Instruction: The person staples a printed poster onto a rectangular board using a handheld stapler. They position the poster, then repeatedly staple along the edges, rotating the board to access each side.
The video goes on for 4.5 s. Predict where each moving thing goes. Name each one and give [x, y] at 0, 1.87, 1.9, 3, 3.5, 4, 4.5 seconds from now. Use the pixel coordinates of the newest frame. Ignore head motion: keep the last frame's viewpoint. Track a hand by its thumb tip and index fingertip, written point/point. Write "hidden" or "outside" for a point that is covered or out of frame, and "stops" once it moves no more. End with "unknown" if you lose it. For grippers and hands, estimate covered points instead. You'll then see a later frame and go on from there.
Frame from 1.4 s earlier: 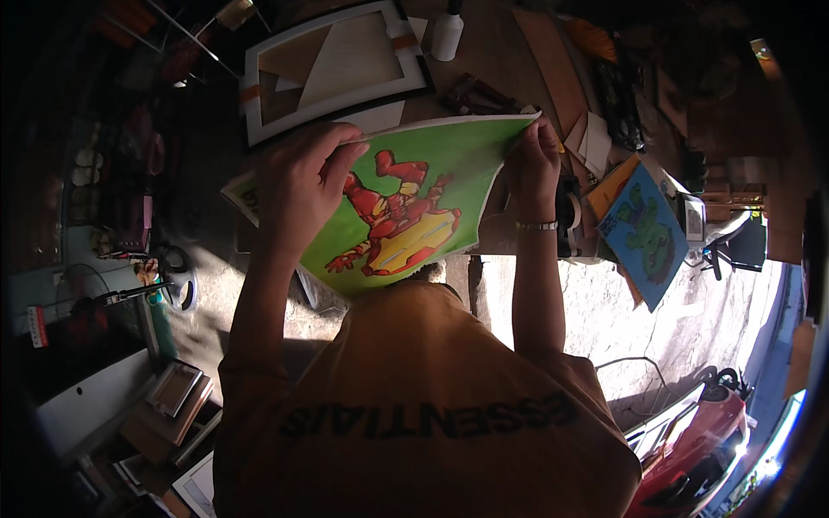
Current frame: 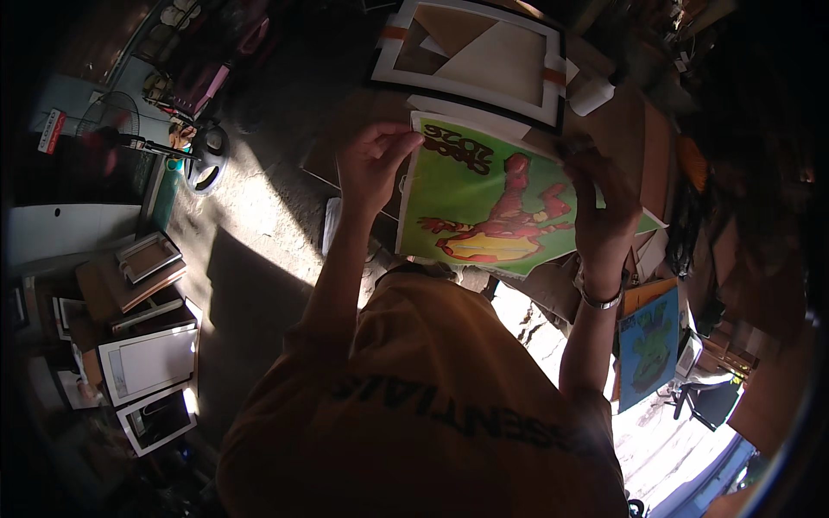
green Iron Man poster on backing board: [490, 207] [525, 286] [527, 281] [501, 290] [509, 294] [515, 302] [491, 144]
shiny metal staple gun: hidden hidden hidden [502, 367] [506, 366] [553, 390] [554, 270]
left hand: [413, 137]/[408, 130] [515, 243]/[523, 234] [516, 245]/[523, 236] [491, 326]/[500, 316] [490, 321]/[501, 317] [515, 285]/[519, 276] [393, 51]/[390, 54]
right hand: [577, 171]/[575, 164] [572, 242]/[580, 245] [573, 242]/[579, 246] [476, 384]/[483, 403] [479, 383]/[488, 398] [541, 387]/[526, 386] [539, 261]/[555, 271]

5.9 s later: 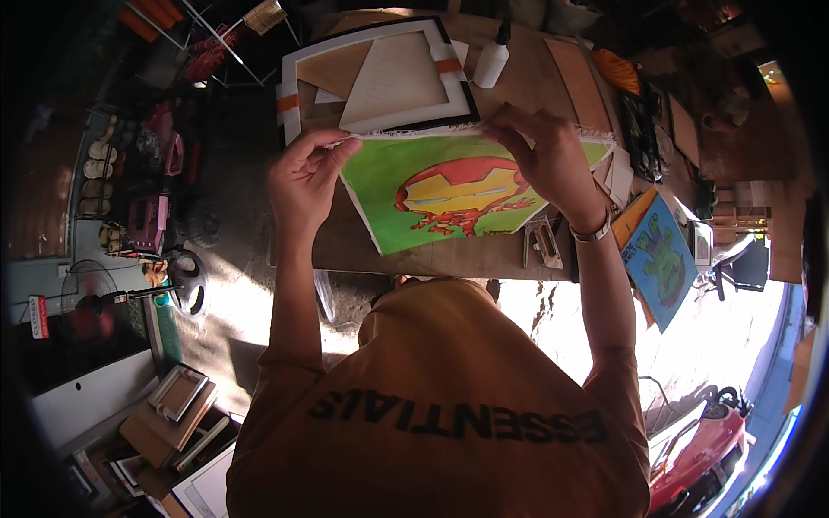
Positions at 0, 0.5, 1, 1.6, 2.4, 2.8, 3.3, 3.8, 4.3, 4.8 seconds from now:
green Iron Man poster on backing board: [453, 192] [449, 193] [446, 198] [479, 209] [506, 216] [501, 219] [472, 218] [470, 208] [479, 210] [488, 219]
shiny metal staple gun: [544, 242] [544, 242] [544, 242] [544, 242] [544, 242] [544, 242] [544, 242] [536, 233] [537, 268] [526, 304]
left hand: [354, 146]/[348, 137] [344, 154]/[337, 150] [347, 159]/[341, 153] [462, 156]/[454, 148] [441, 169]/[428, 163] [447, 184]/[432, 174] [457, 194]/[432, 185] [460, 172]/[462, 188] [483, 207]/[465, 220] [500, 229]/[475, 239]
right hand: [494, 133]/[493, 127] [500, 132]/[501, 131] [504, 136]/[502, 135] [547, 152]/[550, 150] [591, 174]/[581, 170] [592, 179]/[584, 177] [578, 149]/[570, 145] [530, 244]/[540, 237] [528, 284]/[536, 287] [522, 320]/[547, 311]

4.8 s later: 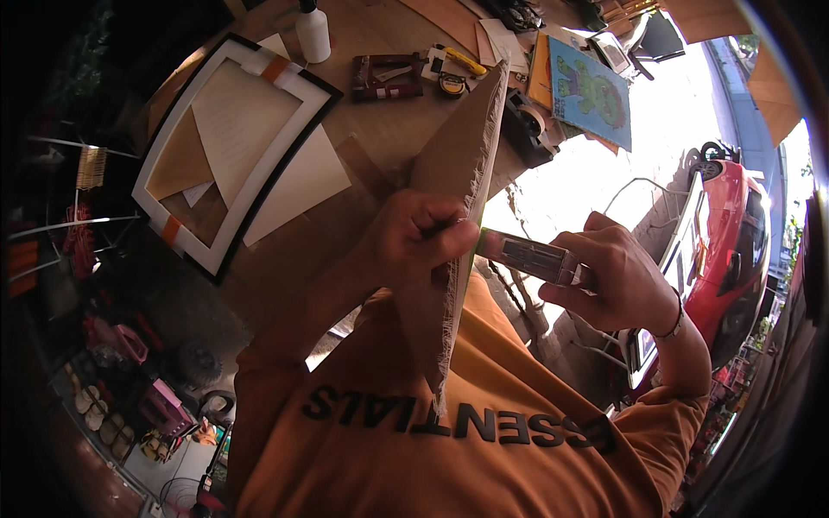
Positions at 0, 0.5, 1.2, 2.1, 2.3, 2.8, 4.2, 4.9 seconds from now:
green Iron Man poster on backing board: [449, 227] [446, 203] [353, 220] [386, 263] [386, 239] [397, 223] [387, 242] [390, 251]
shiny metal staple gun: [528, 256] [538, 252] [479, 168] [502, 199] [502, 199] [460, 155] [448, 251] [451, 243]
left hand: [470, 230]/[452, 253] [476, 230]/[462, 254] [346, 161]/[317, 150] [346, 287]/[291, 274] [373, 228]/[357, 224] [377, 219]/[360, 223] [405, 230]/[393, 243] [406, 234]/[394, 240]
right hand: [546, 294]/[559, 267] [551, 291]/[566, 269] [473, 180]/[490, 174] [391, 174]/[378, 161] [386, 186]/[378, 180] [452, 169]/[467, 154] [462, 279]/[476, 263] [454, 269]/[463, 258]

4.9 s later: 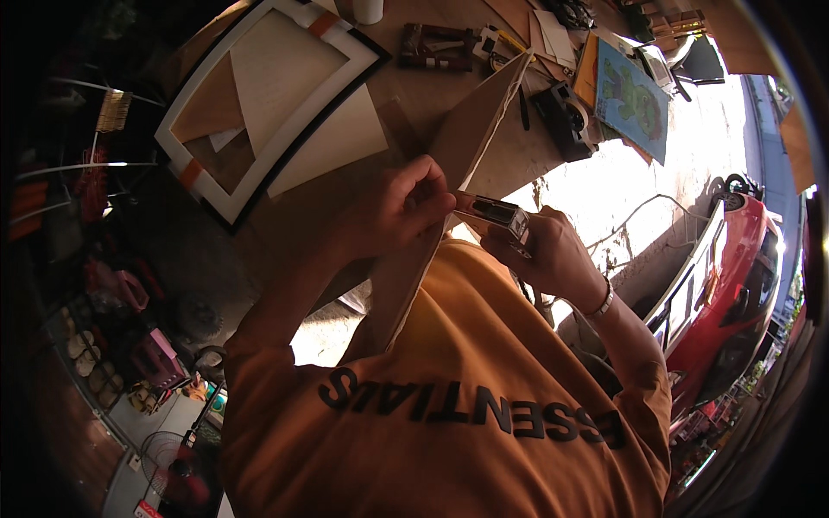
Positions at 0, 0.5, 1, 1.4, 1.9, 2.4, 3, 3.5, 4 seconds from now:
green Iron Man poster on backing board: [434, 214] [446, 204] [436, 198] [435, 204] [436, 207] [416, 202] [372, 121] [473, 141] [476, 167]
shiny metal staple gun: [494, 218] [530, 219] [511, 218] [491, 228] [498, 226] [530, 191] [552, 172] stops
left hand: [455, 198]/[439, 204] [478, 218]/[457, 196] [452, 194]/[431, 195] [453, 199]/[436, 208] [459, 200]/[444, 205] [428, 175]/[415, 188] [288, 211]/[284, 209] [431, 210]/[409, 193] [448, 171]/[443, 168]
right hand: [495, 243]/[504, 234] [520, 226]/[519, 233] [505, 238]/[512, 242] [498, 256]/[515, 251] [508, 253]/[527, 245] [523, 208]/[527, 207] [460, 128]/[449, 114] [431, 178]/[412, 168] [468, 153]/[466, 146]

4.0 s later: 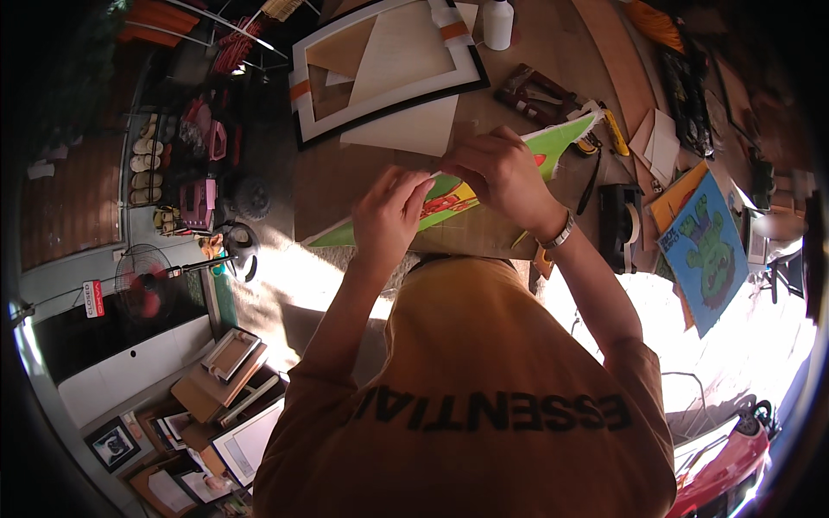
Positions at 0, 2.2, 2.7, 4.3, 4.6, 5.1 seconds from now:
green Iron Man poster on backing board: [453, 192] [432, 213] [425, 189] [457, 184] [454, 189] [486, 177]
shiny metal staple gun: [541, 256] [471, 253] [562, 254] [587, 231] [587, 231] [550, 226]
left hand: [429, 181]/[425, 176] [454, 215]/[442, 218] [448, 169]/[452, 177] [549, 170]/[541, 163] [552, 174]/[540, 163] [563, 189]/[545, 172]
right hand: [451, 175]/[451, 169] [459, 281]/[484, 293] [543, 262]/[543, 273] [562, 169]/[562, 166] [570, 174]/[569, 171] [537, 235]/[554, 231]

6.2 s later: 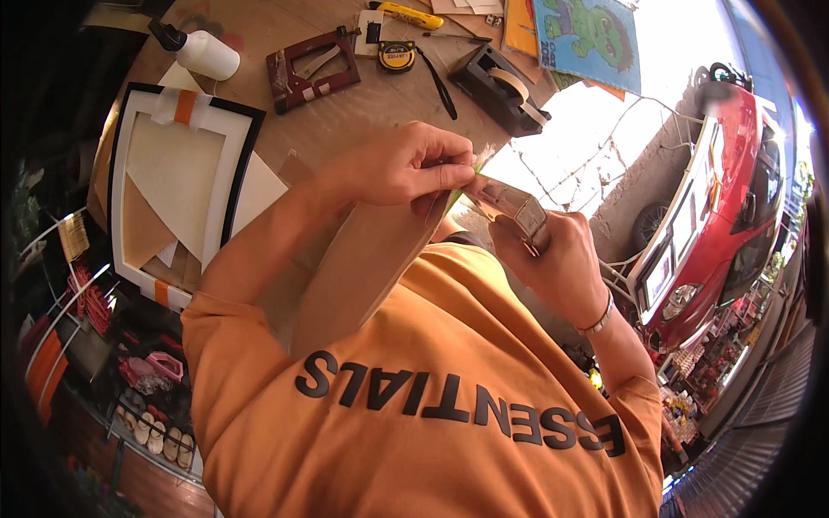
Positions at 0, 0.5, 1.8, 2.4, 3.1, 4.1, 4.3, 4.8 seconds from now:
green Iron Man poster on backing board: [376, 256] [339, 238] [346, 265] [341, 301] [359, 309] [320, 273] [267, 328] [325, 377]
shiny metal staple gun: [510, 210] [531, 198] [446, 269] [409, 366] [414, 370] [464, 316] [462, 293] [513, 217]
left hand: [474, 178]/[451, 192] [331, 265]/[303, 258] [287, 345]/[283, 347] [345, 370]/[339, 367] [367, 369]/[364, 373] [326, 321]/[316, 321] [236, 347]/[237, 345] [273, 301]/[234, 311]
right hand: [506, 238]/[537, 255] [526, 202]/[522, 211] [453, 270]/[456, 257] [416, 394]/[431, 392] [422, 399]/[435, 385] [471, 315]/[473, 313] [472, 284]/[468, 282] [510, 200]/[501, 196]

